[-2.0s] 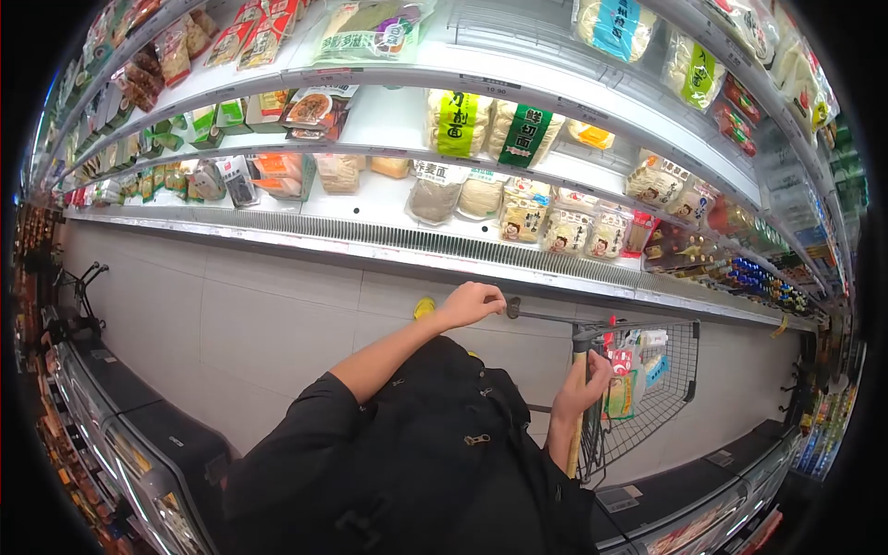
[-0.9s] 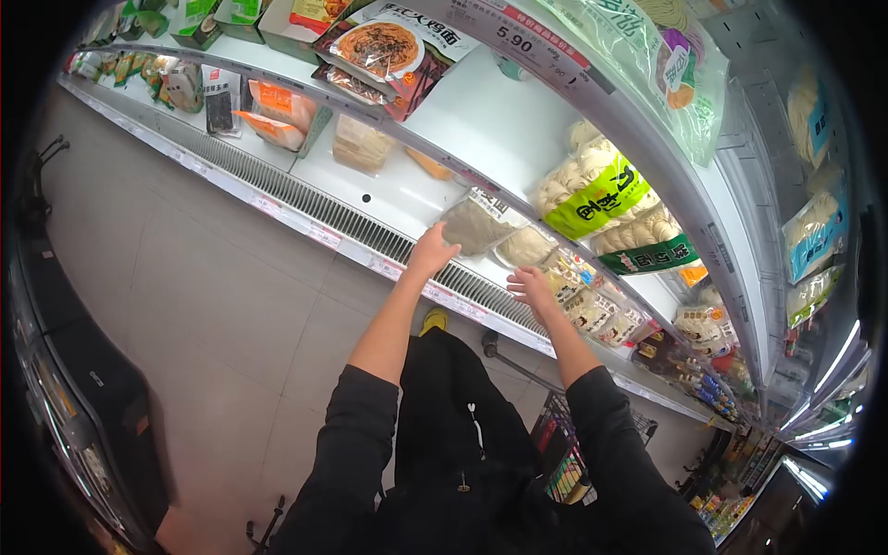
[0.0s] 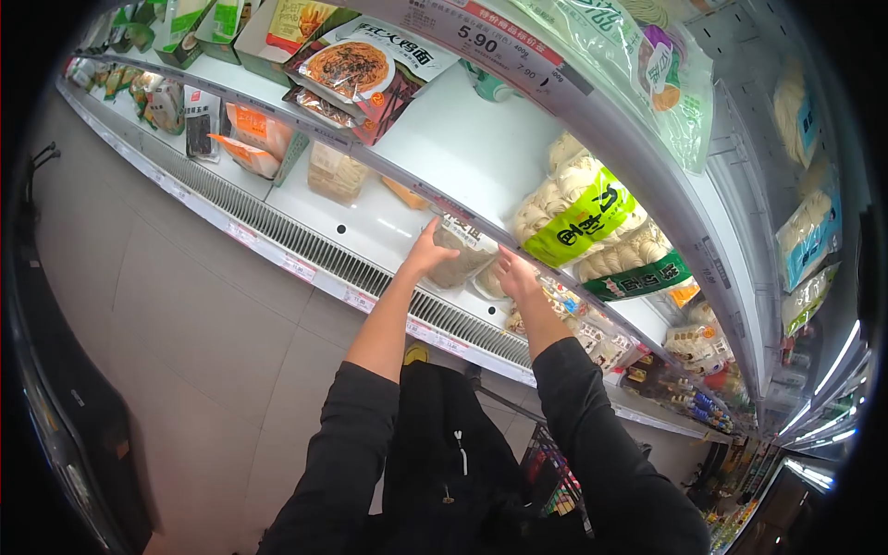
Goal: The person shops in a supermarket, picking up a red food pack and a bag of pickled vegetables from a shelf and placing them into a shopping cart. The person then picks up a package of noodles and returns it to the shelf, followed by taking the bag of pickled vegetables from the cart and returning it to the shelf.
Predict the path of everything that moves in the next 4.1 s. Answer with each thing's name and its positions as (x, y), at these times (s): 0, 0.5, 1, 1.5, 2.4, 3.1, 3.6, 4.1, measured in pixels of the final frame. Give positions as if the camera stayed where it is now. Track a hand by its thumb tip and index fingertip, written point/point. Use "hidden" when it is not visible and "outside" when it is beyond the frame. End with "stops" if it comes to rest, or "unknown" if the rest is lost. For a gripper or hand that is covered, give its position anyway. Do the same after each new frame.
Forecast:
buckwheat noodle package: (462, 251) (457, 254) (458, 255) (449, 273) (452, 396) (593, 485) (644, 538) outside
left hand: (459, 255)/(436, 217) (462, 238)/(443, 207) (454, 245)/(427, 215) (441, 268)/(434, 264) (422, 372)/(423, 374) (588, 535)/(602, 472) outside/(665, 523) outside
right hand: (496, 243)/(503, 243) (484, 248)/(494, 245) (478, 278)/(482, 276) (497, 314)/(494, 310) (472, 430)/(475, 409) (601, 537)/(602, 512) outside outside

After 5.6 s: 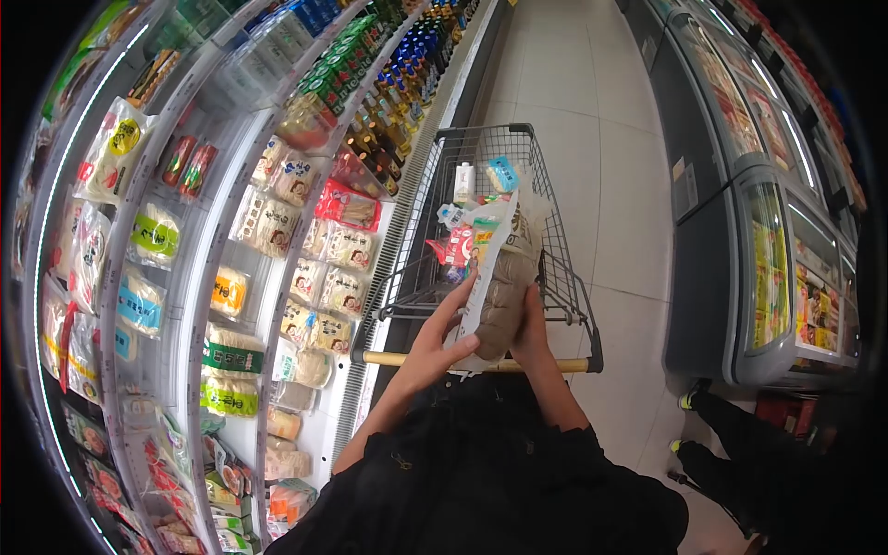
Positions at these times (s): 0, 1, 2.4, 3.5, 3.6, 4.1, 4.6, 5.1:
buckwheat noodle package: (502, 277) (548, 289) (494, 249) (514, 236) stops
wire shopping cart: (479, 236) (479, 236) (479, 236) (490, 213) (492, 210) (528, 200) (550, 188) (565, 165)
left hand: (476, 338)/(474, 277) (535, 407)/(565, 374) (469, 249)/(471, 244) (468, 288)/(448, 282) (474, 288)/(455, 280) (520, 268)/(504, 269) (553, 256)/(543, 259) (601, 224)/(596, 227)
right hand: (535, 283)/(498, 272) (563, 281)/(498, 269) (513, 304)/(524, 288) (552, 305)/(557, 308) (564, 297)/(567, 301) (616, 262)/(621, 271) (652, 239)/(657, 246) (675, 188)/(682, 194)

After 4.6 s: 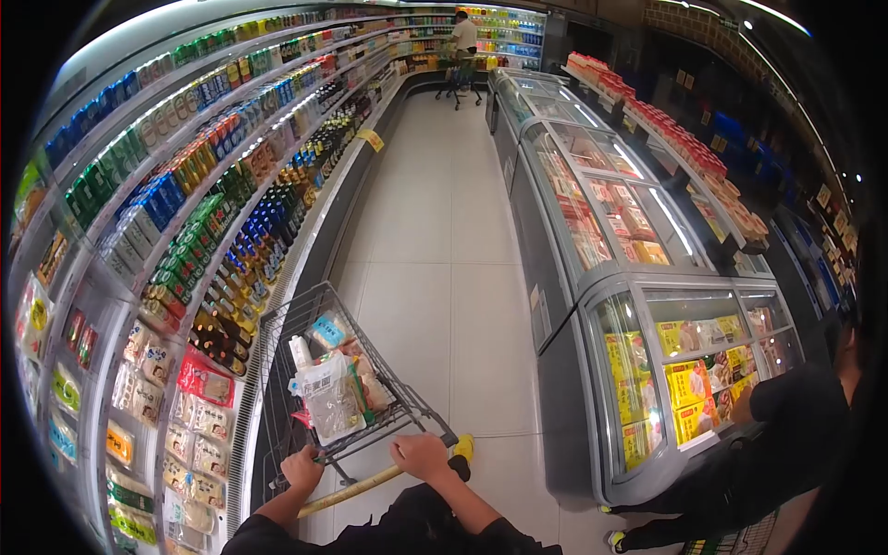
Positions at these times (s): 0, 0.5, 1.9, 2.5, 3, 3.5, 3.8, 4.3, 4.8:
wire shopping cart: (337, 382) (352, 329) (370, 286) (334, 317) (299, 359) (282, 380) (273, 388) (262, 419) (245, 470)
left hand: (323, 454)/(315, 456) (365, 423)/(359, 427) (427, 357)/(423, 360) (412, 355)/(408, 363) (381, 360)/(376, 368) (355, 364)/(357, 371) (343, 370)/(345, 377) (323, 389)/(326, 394) (296, 423)/(300, 428)
right hand: (393, 444)/(402, 448) (434, 380)/(446, 383) (451, 277)/(459, 276) (405, 274)/(414, 271) (353, 285)/(360, 280) (312, 295)/(318, 289) (289, 306)/(294, 300) (263, 333)/(267, 325) (231, 373)/(233, 364)

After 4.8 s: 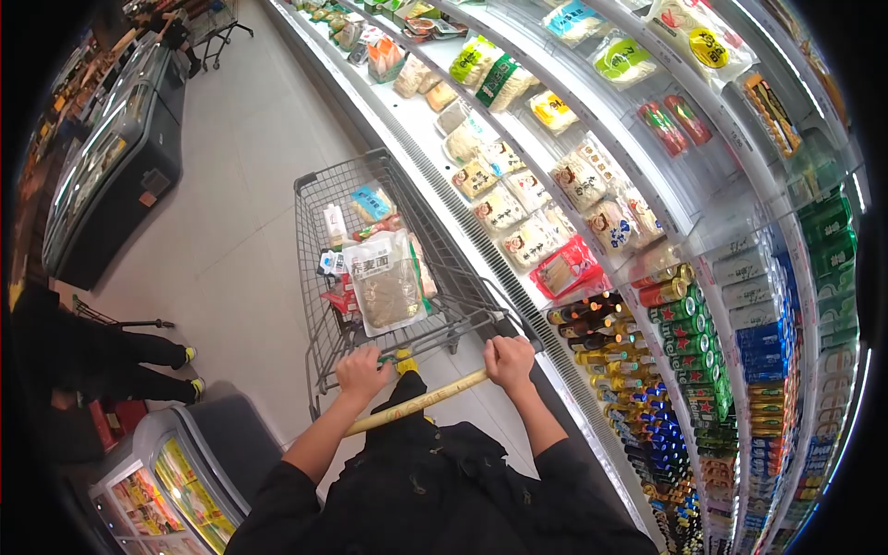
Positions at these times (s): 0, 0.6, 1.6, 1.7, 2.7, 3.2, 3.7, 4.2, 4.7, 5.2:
buckwheat noodle package: (386, 282) (386, 282) (386, 282) (386, 282) (386, 282) (312, 125) (314, 125) (298, 84) (308, 28) (311, 17)
wire shopping cart: (383, 266) (375, 227) (353, 188) (351, 186) (327, 146) (307, 138) stops
left hand: (386, 361)/(377, 360) (376, 304)/(365, 304) (363, 233)/(351, 238) (361, 228)/(350, 233) (319, 170)/(309, 162) (318, 135)/(307, 136) (315, 143)/(309, 154) (294, 103)/(284, 102) (306, 47)/(302, 34) (299, 42)/(294, 29)
right hand: (489, 342)/(497, 354) (473, 270)/(482, 283) (445, 199)/(453, 205) (442, 194)/(450, 199) (385, 124)/(390, 130) (339, 131)/(346, 130) (330, 132)/(343, 130) (321, 90)/(331, 94) (326, 43)/(308, 51) (326, 40)/(307, 50)

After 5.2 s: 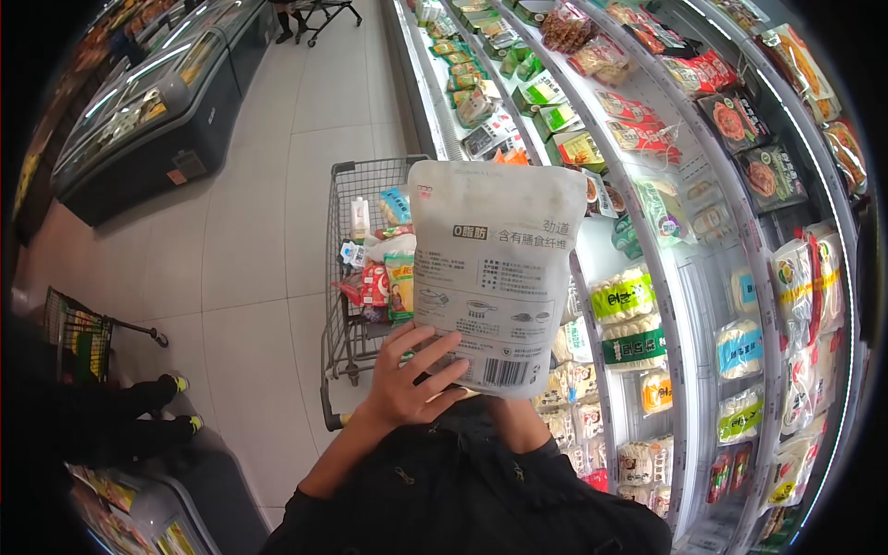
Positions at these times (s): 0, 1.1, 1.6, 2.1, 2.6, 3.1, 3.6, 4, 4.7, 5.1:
buckwheat noodle package: (493, 275) (470, 293) (540, 263) (530, 278) (545, 302) (541, 305) (548, 299) stops
left hand: (464, 389)/(465, 363) (469, 339)/(461, 304) (538, 276)/(529, 261) (522, 281)/(514, 269) (545, 297)/(543, 283) (528, 290)/(522, 279) (480, 301)/(475, 286) (422, 339)/(415, 339) (418, 332)/(408, 341) (419, 330)/(409, 339)
right hand: (496, 320)/(456, 309) (507, 320)/(519, 291) (565, 285)/(570, 274) (531, 296)/(539, 288) (546, 318)/(545, 324) (558, 316)/(554, 321) (520, 283)/(516, 274) (456, 319)/(459, 323) stops

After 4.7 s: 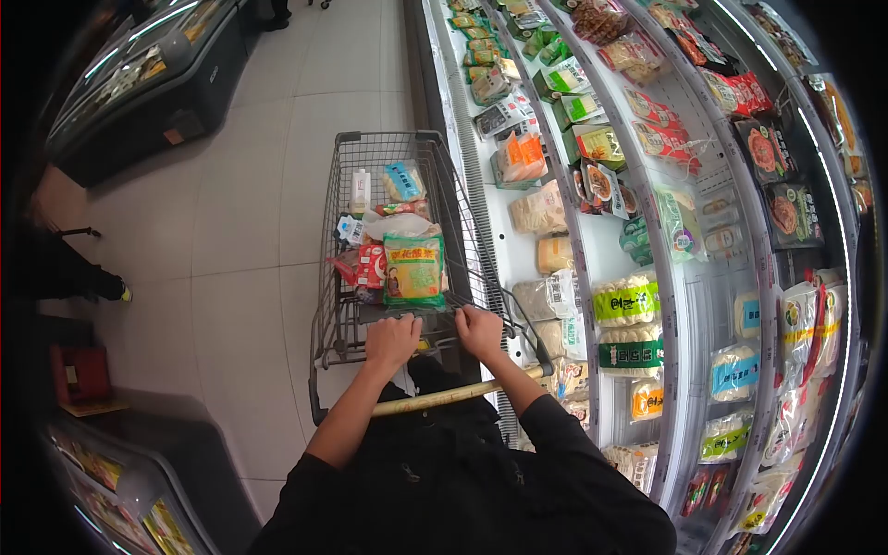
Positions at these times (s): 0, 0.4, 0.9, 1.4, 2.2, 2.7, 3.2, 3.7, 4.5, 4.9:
wire shopping cart: (400, 257) (399, 253) (395, 240) (398, 228) (390, 226) (387, 206) (377, 186) (373, 173) (365, 155) (362, 146)
left hand: (418, 320)/(407, 328) (420, 318)/(408, 326) (420, 301)/(410, 307) (421, 287)/(411, 292) (416, 269)/(409, 274) (401, 237)/(395, 241) (386, 204)/(380, 207) (379, 177)/(372, 179) (369, 144)/(365, 148) (363, 135)/(359, 140)
right hand: (458, 310)/(464, 318) (457, 307)/(464, 315) (455, 287)/(457, 291) (455, 273)/(459, 277) (448, 261)/(451, 258) (434, 223)/(438, 226) (418, 193)/(423, 197) (411, 166)/(415, 172) (397, 142)/(402, 146) (391, 128)/(396, 131)

